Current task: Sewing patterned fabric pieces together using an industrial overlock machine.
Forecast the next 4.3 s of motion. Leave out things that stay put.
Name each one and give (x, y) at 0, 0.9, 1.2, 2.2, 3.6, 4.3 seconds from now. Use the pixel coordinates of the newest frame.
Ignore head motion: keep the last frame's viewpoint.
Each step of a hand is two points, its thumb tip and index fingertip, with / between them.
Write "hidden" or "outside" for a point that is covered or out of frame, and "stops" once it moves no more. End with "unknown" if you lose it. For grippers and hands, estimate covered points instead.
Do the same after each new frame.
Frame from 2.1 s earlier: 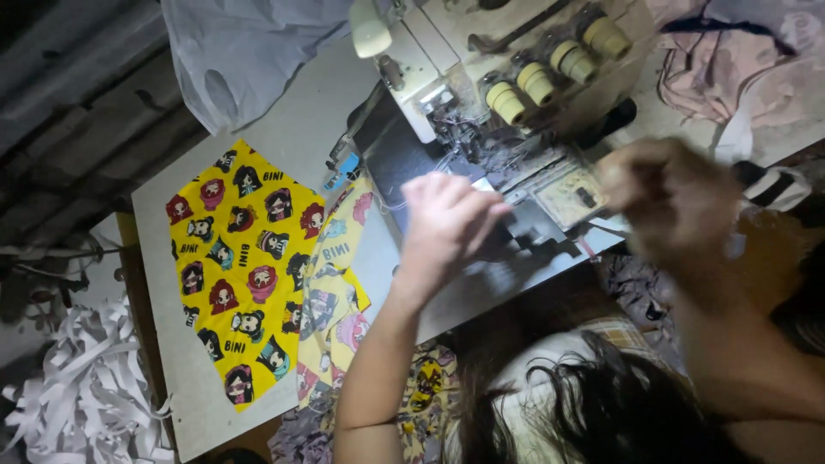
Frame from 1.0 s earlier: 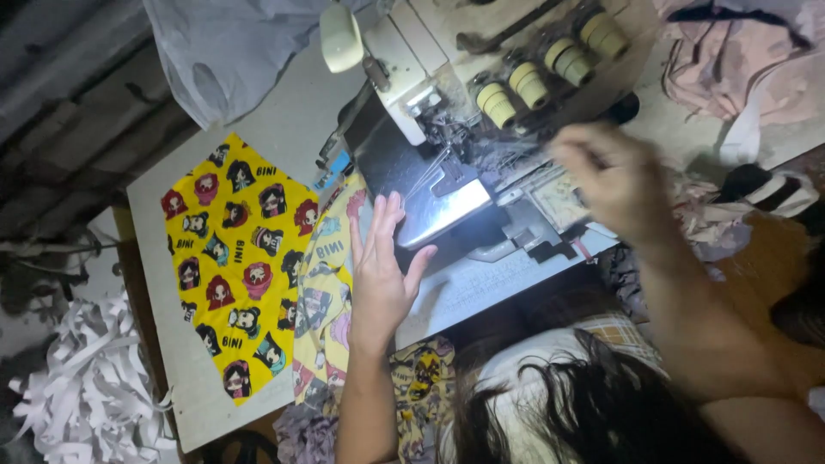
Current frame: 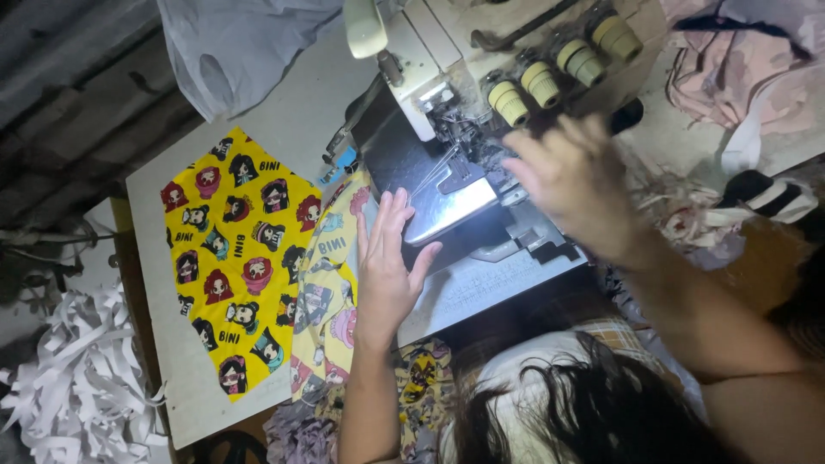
left hand: (439, 242)/(415, 208) (431, 237)/(414, 214) (430, 238)/(414, 214) (424, 244)/(411, 216) (484, 250)/(468, 197) (413, 160)/(390, 138)
right hand: (504, 165)/(507, 137) (512, 152)/(518, 160) (503, 155)/(506, 145) (596, 126)/(588, 128) (518, 199)/(511, 206) (506, 162)/(496, 160)

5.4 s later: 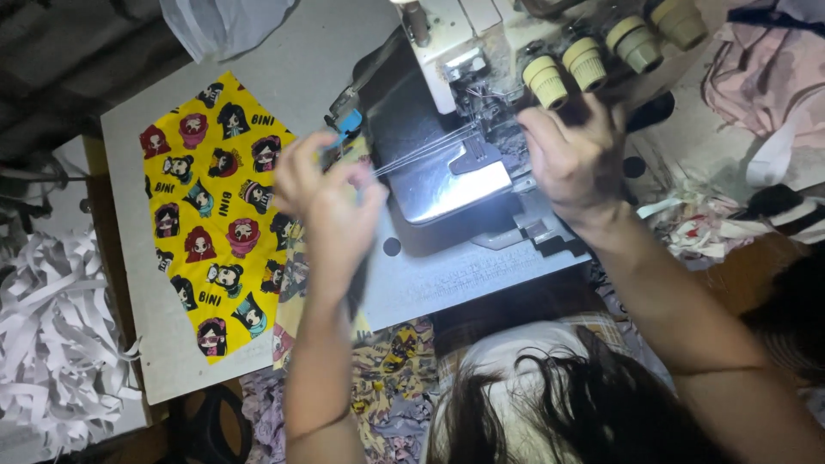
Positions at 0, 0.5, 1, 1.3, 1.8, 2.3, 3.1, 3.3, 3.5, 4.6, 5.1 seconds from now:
blue presser foot assembly: (348, 124) (348, 124) (348, 124) (354, 125) (465, 136) (500, 138) (502, 136) (503, 134) (507, 136) (504, 133) (491, 143)
hinged beige machine front cover: hidden hidden (572, 178) (579, 128) (584, 125) (577, 127) (576, 123) (575, 125) (573, 128) (582, 124) hidden
left hand: (367, 186)/(370, 189) (158, 295)/(96, 287) (219, 259)/(220, 255) (333, 109)/(320, 81) (440, 115)/(436, 136) (462, 113)/(450, 133) (467, 124)/(453, 135) (466, 124)/(454, 134) (467, 124)/(451, 135) (462, 130)/(453, 132) (444, 136)/(447, 134)
right hand: (524, 104)/(525, 122) (519, 117)/(530, 125) (567, 164)/(587, 162) (545, 103)/(644, 80) (530, 115)/(679, 63) (524, 125)/(670, 70) (534, 117)/(664, 76) (526, 121)/(672, 69) (522, 123)/(662, 70) (533, 117)/(668, 70) (425, 5)/outside

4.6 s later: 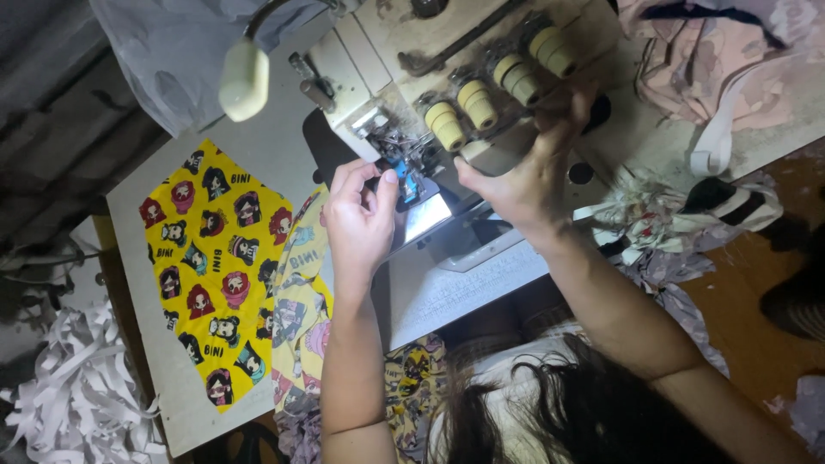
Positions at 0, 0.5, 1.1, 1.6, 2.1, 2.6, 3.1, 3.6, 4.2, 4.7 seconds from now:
pale yellow cartoon-print fabric piece: (300, 303) (300, 303) (300, 303) (300, 303) (304, 288) (325, 326) (421, 304) (418, 279) (306, 445) (333, 389)
hinged beige machine front cover: (500, 150) hidden hidden (486, 172) stops
cream gooseneck lamp: (244, 81) (281, 74) (285, 142) hidden hidden hidden hidden hidden hidden hidden
white sewing threads: hidden hidden hidden (475, 190) (448, 220) (433, 236) stops
left hand: (386, 175)/(384, 175) (374, 182)/(379, 178) (348, 186)/(312, 161) (473, 406)/(468, 395) (280, 206)/(277, 203) (217, 289)/(215, 282) (358, 200)/(342, 188) (343, 215)/(352, 215) outside (352, 337)/(326, 348)
right hand: (457, 148)/(555, 94) (319, 79)/(288, 73) (307, 173)/(309, 149) (550, 227)/(536, 213) (460, 260)/(445, 244) (331, 317)/(328, 311) (437, 268)/(441, 274) (452, 295)/(454, 282) (375, 253)/(357, 244) (353, 451)/(296, 398)

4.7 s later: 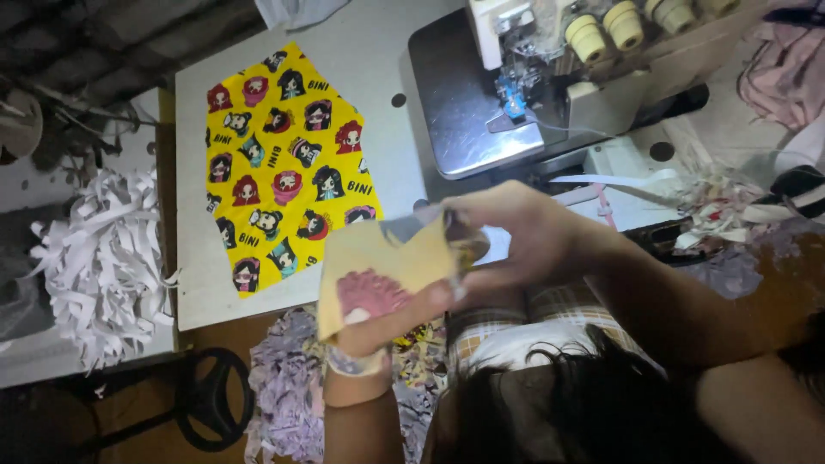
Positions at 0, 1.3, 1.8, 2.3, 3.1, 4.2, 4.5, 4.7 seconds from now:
pale yellow cartoon-print fabric piece: (391, 277) (513, 192) (484, 165) (437, 74) (607, 182) (395, 158) (261, 136) (235, 151)
left hand: (418, 238)/(400, 233) (505, 134)/(496, 93) (401, 141)/(364, 118) (472, 143)/(472, 126) (462, 222)/(470, 218) (187, 174)/(173, 163) (17, 236)/outside outside
right hand: (457, 286)/(409, 231) (537, 215)/(531, 231) (518, 183)/(523, 197) (510, 177)/(495, 177) (776, 38)/(726, 59) unknown

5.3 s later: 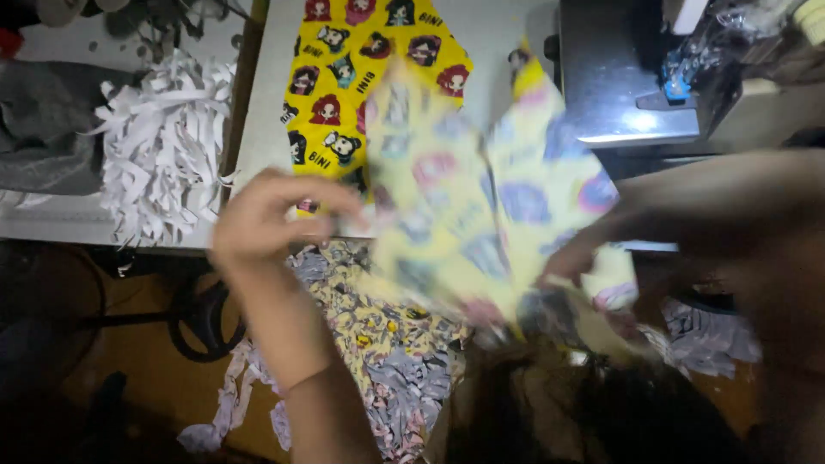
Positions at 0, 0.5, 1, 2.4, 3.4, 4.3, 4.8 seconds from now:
pale yellow cartoon-print fabric piece: (490, 200) (477, 199) (478, 206) (638, 186) (602, 151) (618, 112) (631, 115)
left hand: (332, 207)/(357, 198) (414, 107)/(412, 105) (431, 125)/(422, 119) (704, 149)/(715, 84) outside (482, 123)/(526, 117) (585, 140)/(572, 150)
right hand: (649, 291)/(559, 256) (519, 213)/(513, 188) (560, 261)/(572, 258) (625, 325)/(640, 329) (651, 242)/(689, 264) (651, 183)/(656, 164) (666, 208)/(671, 169)

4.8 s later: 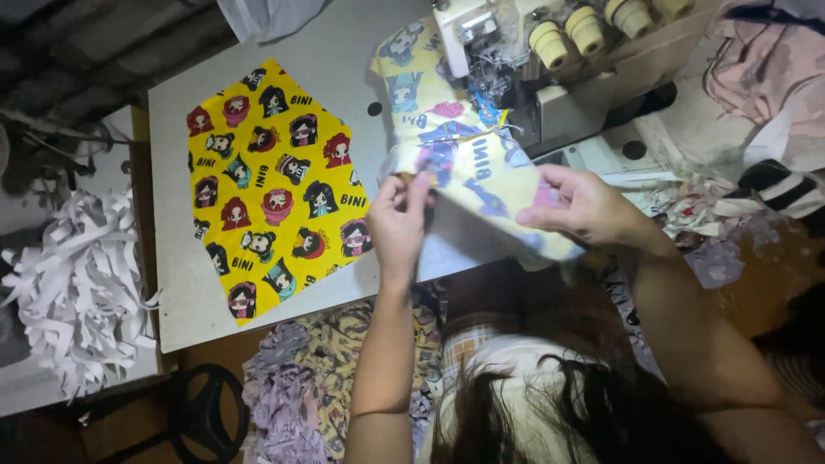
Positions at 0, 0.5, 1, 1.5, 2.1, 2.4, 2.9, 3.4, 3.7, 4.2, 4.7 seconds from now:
pale yellow cartoon-print fabric piece: (458, 148) (452, 155) (445, 164) (439, 159) (443, 162) (447, 160) (464, 141) (461, 133) (450, 122) (433, 119) (420, 136)
left hand: (427, 181)/(425, 191) (366, 198)/(395, 191) (396, 229)/(372, 210) (376, 226)/(341, 201) (394, 223)/(353, 203) (393, 214)/(357, 199) (488, 193)/(483, 154) (491, 188)/(479, 144) (490, 141)/(458, 94) (443, 93)/(413, 46) (404, 158)/(399, 172)
right hand: (515, 219)/(512, 181) (524, 214)/(537, 186) (506, 184)/(518, 176) (504, 198)/(503, 202) (504, 203)/(522, 198) (530, 188)/(546, 218) (524, 221)/(526, 247) (523, 260)/(529, 254) (511, 204)/(519, 203) (502, 147)/(509, 177) (502, 150)/(496, 180)

